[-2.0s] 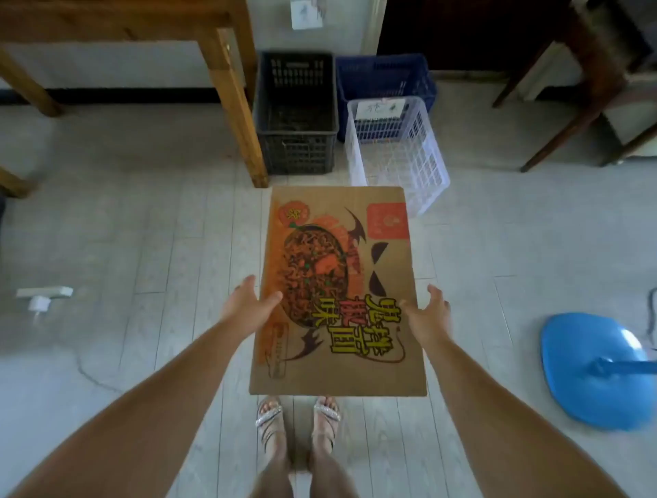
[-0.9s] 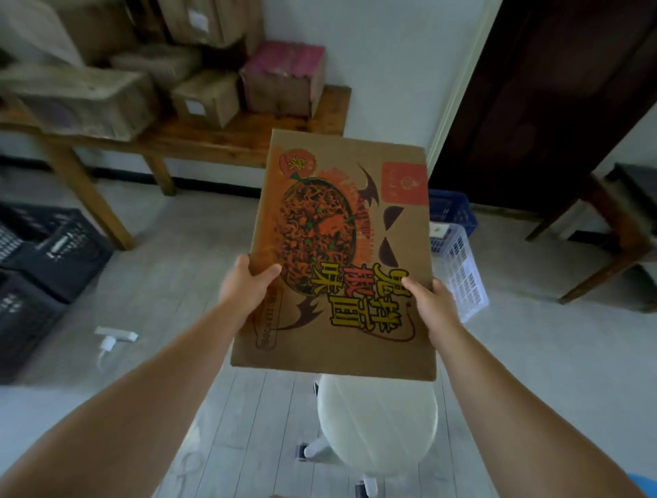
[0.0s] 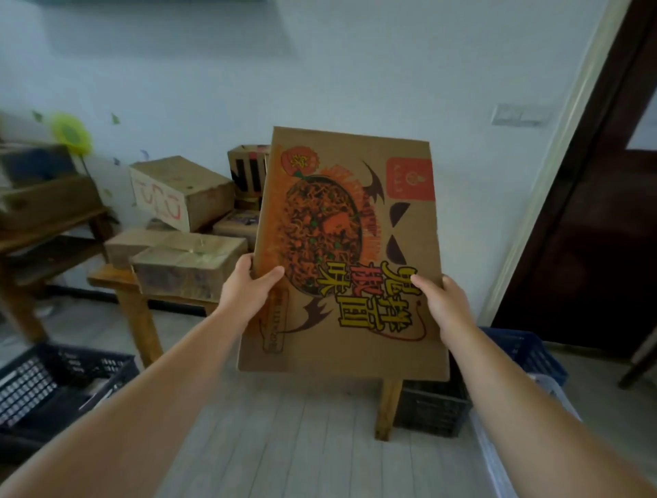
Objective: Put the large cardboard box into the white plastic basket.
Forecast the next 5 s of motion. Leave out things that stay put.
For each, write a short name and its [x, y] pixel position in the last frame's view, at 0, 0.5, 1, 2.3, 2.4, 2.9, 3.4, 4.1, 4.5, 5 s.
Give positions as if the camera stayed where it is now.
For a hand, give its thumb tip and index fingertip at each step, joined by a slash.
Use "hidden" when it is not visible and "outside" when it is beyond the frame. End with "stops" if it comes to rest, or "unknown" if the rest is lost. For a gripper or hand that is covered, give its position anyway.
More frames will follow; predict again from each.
large printed noodle box: [347, 252] [350, 172] [353, 130] [353, 141] [351, 142] [358, 134] [386, 122] [392, 149] [389, 163] [386, 164]
left hand: [280, 261]/[262, 255] [300, 179]/[287, 178] [299, 154]/[295, 140] [296, 138]/[298, 128] [293, 129]/[295, 124] [295, 127]/[299, 120] [322, 122]/[328, 120] [339, 143]/[335, 135] [343, 162]/[339, 148] [337, 163]/[333, 152]
right hand: [412, 270]/[430, 272] [400, 186]/[407, 189] [394, 166]/[402, 152] [432, 124]/[405, 132] [434, 122]/[405, 127] [417, 138]/[418, 130] [459, 129]/[451, 126] [446, 177]/[457, 149] [434, 167]/[452, 153] [425, 174]/[449, 163]

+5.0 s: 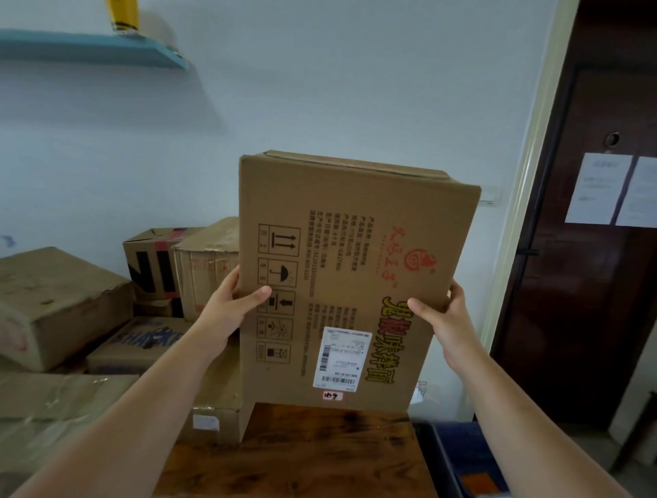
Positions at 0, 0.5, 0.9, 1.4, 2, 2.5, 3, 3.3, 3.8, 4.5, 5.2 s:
large printed noodle box: [346, 285] [351, 303] [372, 332] [399, 329] [549, 387] [594, 435] outside outside outside outside outside
left hand: [269, 288]/[263, 268] [277, 293]/[274, 290] [299, 325]/[296, 329] [329, 334]/[324, 321] [491, 366]/[477, 358] [549, 426]/[535, 419] outside outside outside outside outside
right hand: [406, 300]/[432, 277] [411, 313]/[433, 307] [436, 341]/[440, 326] [462, 351]/[471, 338] [626, 421]/[622, 399] outside outside outside outside outside outside

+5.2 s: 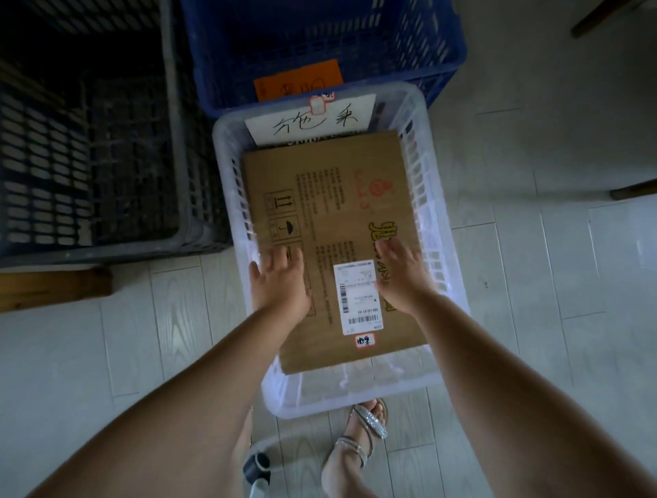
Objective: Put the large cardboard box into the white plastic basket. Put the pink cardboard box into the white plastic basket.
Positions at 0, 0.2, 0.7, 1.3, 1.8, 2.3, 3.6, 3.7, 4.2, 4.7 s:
large printed noodle box: [337, 249] [334, 252] [108, 287] stops
left hand: [302, 284]/[292, 239] [299, 299]/[302, 258] [293, 250]/[259, 149] unknown
right hand: [376, 277]/[381, 232] [382, 294]/[376, 256] [435, 199]/[433, 122] unknown

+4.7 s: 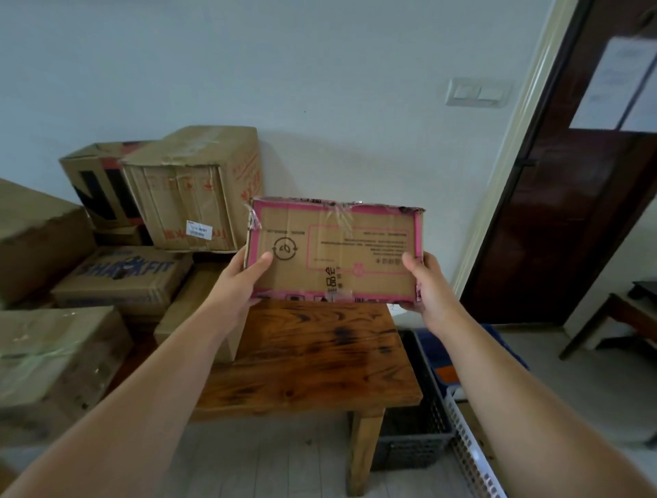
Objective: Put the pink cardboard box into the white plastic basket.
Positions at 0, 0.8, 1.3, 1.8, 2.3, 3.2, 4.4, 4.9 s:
pink cardboard box: [335, 252] [333, 281] [331, 280] [326, 283] [326, 282] [531, 326] [550, 409] [531, 440]
left hand: [268, 248]/[266, 242] [280, 262]/[271, 240] [277, 265]/[271, 248] [265, 264]/[263, 258] [265, 278]/[262, 269] [489, 314]/[474, 307] [522, 395]/[512, 398] [506, 435]/[499, 437]
right hand: [402, 250]/[401, 249] [378, 281]/[393, 247] [374, 273]/[389, 251] [375, 277]/[382, 263] [372, 282]/[380, 269] [610, 335]/[609, 320] [592, 400]/[586, 393] [566, 436]/[562, 428]

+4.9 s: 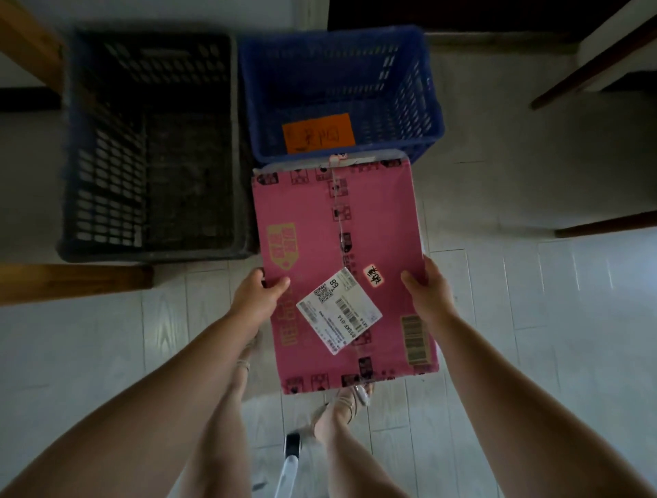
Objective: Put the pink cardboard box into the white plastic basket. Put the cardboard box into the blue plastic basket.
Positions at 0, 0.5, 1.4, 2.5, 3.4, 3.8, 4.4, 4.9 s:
pink cardboard box: [345, 272] [343, 250] [307, 232] stops
left hand: [287, 275]/[278, 274] [291, 255]/[287, 250] [154, 167]/[114, 128] unknown
right hand: [404, 273]/[411, 255] [394, 250]/[399, 235] [357, 151]/[402, 82] unknown

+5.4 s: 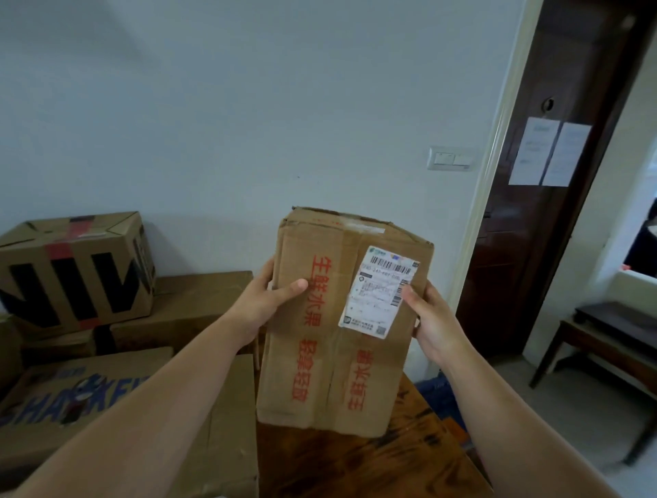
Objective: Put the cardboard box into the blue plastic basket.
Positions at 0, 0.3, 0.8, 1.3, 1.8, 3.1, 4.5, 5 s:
brown fruit box with red lettering: [342, 321] [348, 335] [362, 331] [423, 327] [455, 280] [494, 327] [480, 366] [489, 368]
left hand: [308, 282]/[297, 257] [312, 296]/[295, 273] [325, 308]/[309, 291] [373, 316]/[362, 308] [417, 279]/[402, 272] [477, 334]/[458, 334] [459, 367]/[451, 372] [466, 355]/[461, 353]
right hand: [398, 286]/[396, 273] [391, 311]/[405, 282] [407, 307]/[414, 293] [461, 326]/[457, 308] [489, 277]/[487, 263] [509, 327]/[506, 331] [497, 370]/[496, 370] [501, 392]/[510, 398]

